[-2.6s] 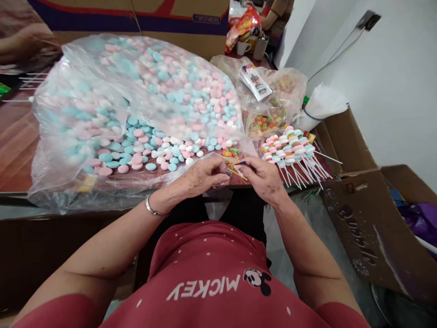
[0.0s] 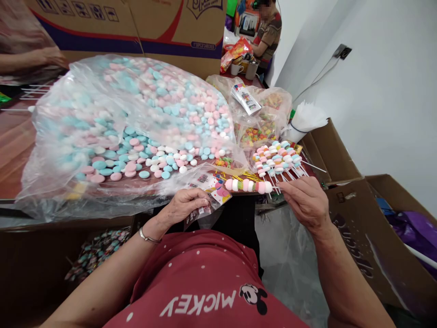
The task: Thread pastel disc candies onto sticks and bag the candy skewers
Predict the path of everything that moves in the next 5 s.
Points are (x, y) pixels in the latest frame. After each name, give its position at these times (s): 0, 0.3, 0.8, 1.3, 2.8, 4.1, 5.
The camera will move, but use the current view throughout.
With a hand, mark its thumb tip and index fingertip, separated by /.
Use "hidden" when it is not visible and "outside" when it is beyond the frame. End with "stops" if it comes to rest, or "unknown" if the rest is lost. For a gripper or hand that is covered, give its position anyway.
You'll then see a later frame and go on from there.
clear printed candy wrapper: (209, 202) (207, 205) (204, 211) (204, 207) (203, 219) stops
pink, white and green candy skewer: (249, 186) (246, 191) (244, 197) (247, 193) (227, 206) (213, 209) (210, 214)
left hand: (211, 201)/(209, 205) (209, 202)/(207, 206) (208, 208)/(205, 213) (207, 204)/(206, 207) (216, 224)/(213, 222) (211, 223)/(208, 217) (215, 227)/(210, 221)
right hand: (282, 190)/(272, 185) (281, 193)/(270, 189) (274, 192)/(266, 190) (279, 191)/(270, 188) (251, 195)/(248, 199) (233, 199)/(233, 206) (220, 207)/(225, 209)

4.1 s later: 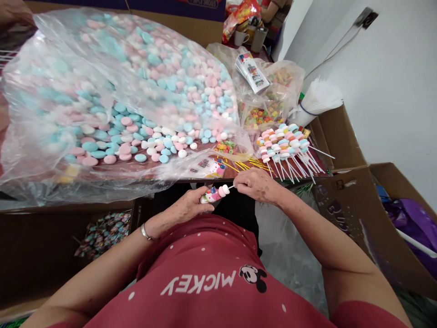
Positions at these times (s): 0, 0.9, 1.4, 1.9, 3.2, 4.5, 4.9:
clear printed candy wrapper: (206, 200) (208, 202) (205, 205) (203, 206) (212, 195) (198, 216) (195, 215)
pink, white and green candy skewer: (216, 194) (212, 200) (211, 201) (209, 201) (213, 193) (200, 214) (197, 214)
left hand: (214, 208)/(210, 202) (218, 212)/(213, 206) (215, 217)/(211, 209) (214, 219)/(211, 210) (215, 183)/(213, 193) (219, 201)/(215, 211) (223, 200)/(212, 209)
right hand: (237, 185)/(236, 192) (223, 192)/(228, 195) (225, 188)/(231, 191) (224, 190)/(229, 193) (217, 192)/(225, 165) (219, 195)/(214, 200) (221, 201)/(211, 195)

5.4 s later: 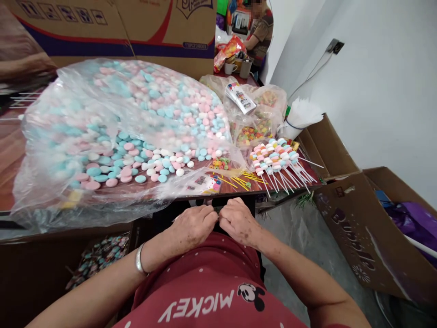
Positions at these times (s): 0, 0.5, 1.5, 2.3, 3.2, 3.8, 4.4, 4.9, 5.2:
clear printed candy wrapper: (198, 226) (204, 219) (193, 229) (193, 229) (193, 227) (207, 217) (207, 217) (198, 223) (194, 231)
pink, white and green candy skewer: (199, 225) (205, 218) (194, 226) (194, 226) (194, 226) (208, 215) (208, 215) (200, 222) (196, 231)
left hand: (213, 219)/(212, 228) (211, 209)/(206, 218) (205, 209)/(197, 215) (204, 211)/(196, 215) (205, 209)/(198, 213) (220, 196)/(214, 198) (217, 195)/(211, 197) (221, 211)/(220, 209) (215, 228)/(218, 227)
right hand: (219, 216)/(225, 227) (250, 185)/(246, 186) (264, 153)/(259, 154) (252, 151)/(247, 151) (250, 175)/(249, 177) (220, 194)/(224, 191) (223, 197)/(222, 204) (216, 209)/(216, 211) (217, 222)/(219, 225)

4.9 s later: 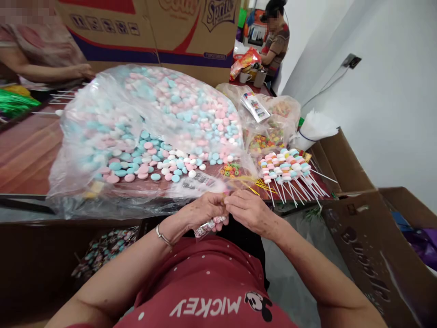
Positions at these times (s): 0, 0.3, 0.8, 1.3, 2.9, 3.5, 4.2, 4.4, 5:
clear printed candy wrapper: (209, 226) (205, 234) (201, 235) (195, 236) hidden hidden hidden hidden hidden
pink, white and green candy skewer: (210, 225) (206, 233) (202, 234) (195, 236) hidden hidden hidden hidden hidden
clear printed candy wrapper: hidden hidden hidden hidden (213, 187) (224, 197) (232, 207) (229, 214) (224, 217)
left hand: (232, 216)/(231, 214) (226, 233)/(228, 232) (227, 204)/(231, 207) (180, 173)/(212, 197) unknown
right hand: (227, 213)/(226, 216) (228, 227)/(229, 230) (234, 196)/(231, 202) (218, 192)/(215, 200) (225, 180)/(223, 182) (238, 199)/(232, 198) (242, 199)/(246, 210) (240, 200)/(242, 209) (245, 199)/(242, 203)

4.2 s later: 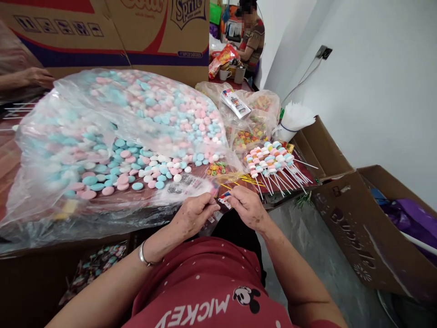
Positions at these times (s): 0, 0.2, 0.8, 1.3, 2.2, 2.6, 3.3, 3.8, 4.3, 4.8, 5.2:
clear printed candy wrapper: (218, 206) (216, 214) (211, 216) (214, 207) (195, 208) (198, 213) (189, 217) (194, 231) (180, 248) (188, 235) (183, 238)
pink, blue and orange candy skewer: hidden hidden hidden hidden (230, 191) (227, 199) (215, 199) (214, 217) (203, 224) (205, 223) (199, 226)
left hand: (216, 207)/(214, 212) (215, 205)/(215, 212) (217, 206)/(216, 214) (214, 206)/(217, 207) (199, 204)/(200, 209) (201, 211)/(200, 217) (201, 220)/(201, 219) (214, 231)/(210, 225) (204, 251)/(206, 232) (206, 246)/(203, 219) (192, 258)/(191, 244)
right hand: (227, 196)/(232, 206) (225, 198)/(228, 206) (229, 196)/(227, 201) (278, 176)/(276, 180) (260, 192)/(250, 191) (254, 192)/(250, 195) (241, 190)/(237, 193) (231, 206)/(237, 212) (218, 211)/(224, 213) (225, 211)/(232, 217) (222, 213)/(229, 220)

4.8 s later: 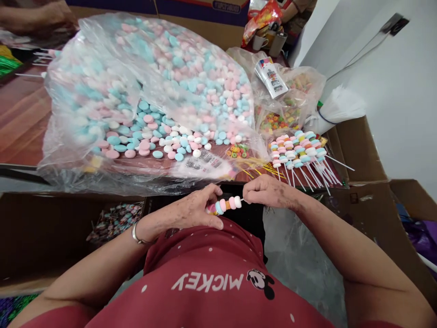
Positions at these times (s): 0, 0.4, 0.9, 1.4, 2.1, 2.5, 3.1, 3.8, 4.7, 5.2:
clear printed candy wrapper: (205, 212) (200, 214) (205, 205) (214, 203) (205, 200) (203, 201) (197, 213) (210, 186) (208, 198) (193, 215)
pink, blue and orange candy skewer: (225, 205) (218, 206) (216, 202) (218, 200) (211, 197) (209, 198) (200, 211) (210, 186) (209, 198) (196, 212)
left hand: (223, 226)/(221, 200) (208, 235)/(207, 221) (213, 214)/(207, 209) (223, 214)/(217, 203) (212, 214)/(204, 207) (209, 219)/(203, 208) (219, 194)/(216, 204) (210, 174)/(211, 185) (215, 182)/(212, 189) (219, 196)/(217, 205)
right hand: (247, 197)/(254, 204) (244, 198)/(249, 206) (236, 201)/(240, 210) (225, 193)/(230, 199) (228, 191)/(234, 194) (227, 190)/(235, 194) (216, 192)/(224, 194) (213, 189)/(219, 175) (215, 187)/(219, 187) (217, 194)/(213, 200)

